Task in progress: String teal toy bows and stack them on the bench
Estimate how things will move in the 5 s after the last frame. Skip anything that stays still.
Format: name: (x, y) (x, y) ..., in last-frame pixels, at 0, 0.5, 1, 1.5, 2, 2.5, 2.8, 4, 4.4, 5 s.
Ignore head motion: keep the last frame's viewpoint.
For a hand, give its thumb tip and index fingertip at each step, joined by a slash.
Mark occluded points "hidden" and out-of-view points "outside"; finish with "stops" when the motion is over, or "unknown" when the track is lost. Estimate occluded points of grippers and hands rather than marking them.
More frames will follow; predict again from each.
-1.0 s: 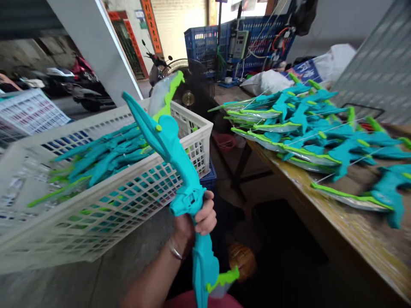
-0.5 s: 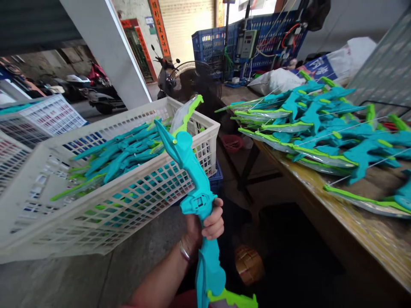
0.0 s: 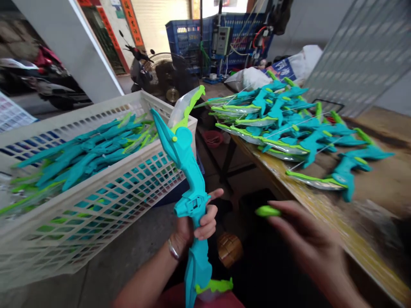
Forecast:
teal and green toy bow: (195, 204) (199, 204) (200, 205) (199, 204) (197, 198) (206, 191) (223, 196) (190, 182) (187, 191) (211, 224)
small green plastic cap: hidden (204, 210) (202, 210) (202, 209) (203, 202) (205, 206) (224, 209) (196, 184) (185, 193) (209, 226)
left hand: (202, 197)/(221, 193) (203, 194)/(218, 203) (201, 194)/(208, 226) (200, 193)/(218, 208) (195, 192)/(205, 193) (201, 198)/(208, 186) (218, 202)/(220, 188) (204, 195)/(208, 191) (187, 203)/(187, 208) (207, 242)/(217, 245)

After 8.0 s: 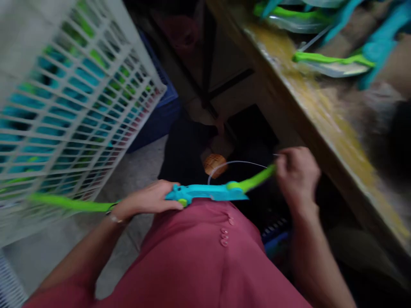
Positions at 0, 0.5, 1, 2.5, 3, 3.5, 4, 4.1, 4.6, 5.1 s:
teal and green toy bow: (183, 194) (207, 185) (219, 198) (204, 210) (201, 209) (207, 208) (229, 201) (229, 201) (232, 200) (232, 202)
small green plastic cap: (183, 203) (206, 192) hidden hidden hidden hidden hidden hidden hidden hidden
white bowstring: (238, 162) hidden hidden (200, 210) (195, 209) (213, 201) (207, 192) (197, 192) (229, 189) (233, 190)
left hand: (186, 204)/(179, 201) (128, 157)/(110, 149) (108, 153)/(135, 156) (111, 196)/(135, 200) (111, 193)/(135, 195) (97, 188)/(140, 178) (135, 163)/(152, 157) (140, 160)/(156, 157) (150, 168)/(153, 169) (151, 168)/(151, 170)

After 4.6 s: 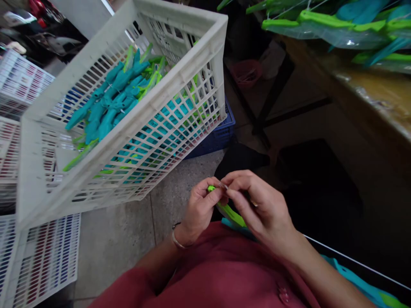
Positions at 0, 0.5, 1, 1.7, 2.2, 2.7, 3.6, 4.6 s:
teal and green toy bow: (328, 264) (330, 267) (294, 249) (326, 265) (324, 263) (320, 261) (316, 261) (347, 273)
white bowstring: (334, 251) (340, 254) (237, 201) (340, 254) (329, 249) (322, 244) (321, 250) (391, 275)
right hand: (231, 189)/(229, 194) (226, 191)/(214, 190) (225, 192)/(217, 197) (228, 185)/(228, 186) (226, 185)/(228, 192) (230, 190)/(223, 196) (228, 192)/(224, 196) (235, 194)/(233, 203)

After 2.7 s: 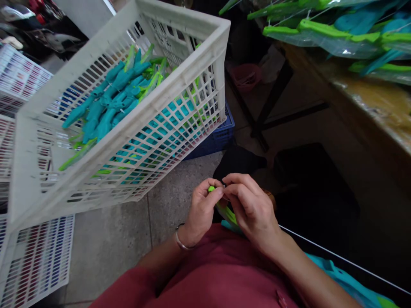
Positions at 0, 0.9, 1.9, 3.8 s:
teal and green toy bow: (319, 264) (315, 264) (345, 275) outside
white bowstring: (321, 247) (320, 253) (387, 277) outside
left hand: (223, 188)/(222, 191) (223, 193)/(223, 200) (224, 188)/(221, 196) unknown
right hand: (230, 192)/(223, 198) (228, 194)/(225, 198) (235, 196)/(233, 205) (381, 9)/(362, 9)

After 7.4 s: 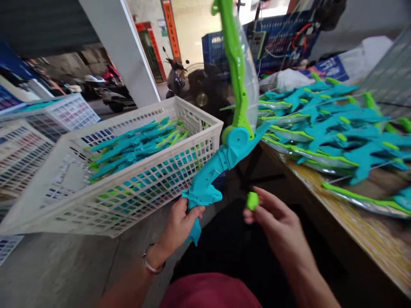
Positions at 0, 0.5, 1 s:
small green plastic cap: (252, 201) (216, 207) (211, 200)
right hand: (257, 203)/(255, 190) (219, 207)/(223, 204) (216, 205)/(214, 200)

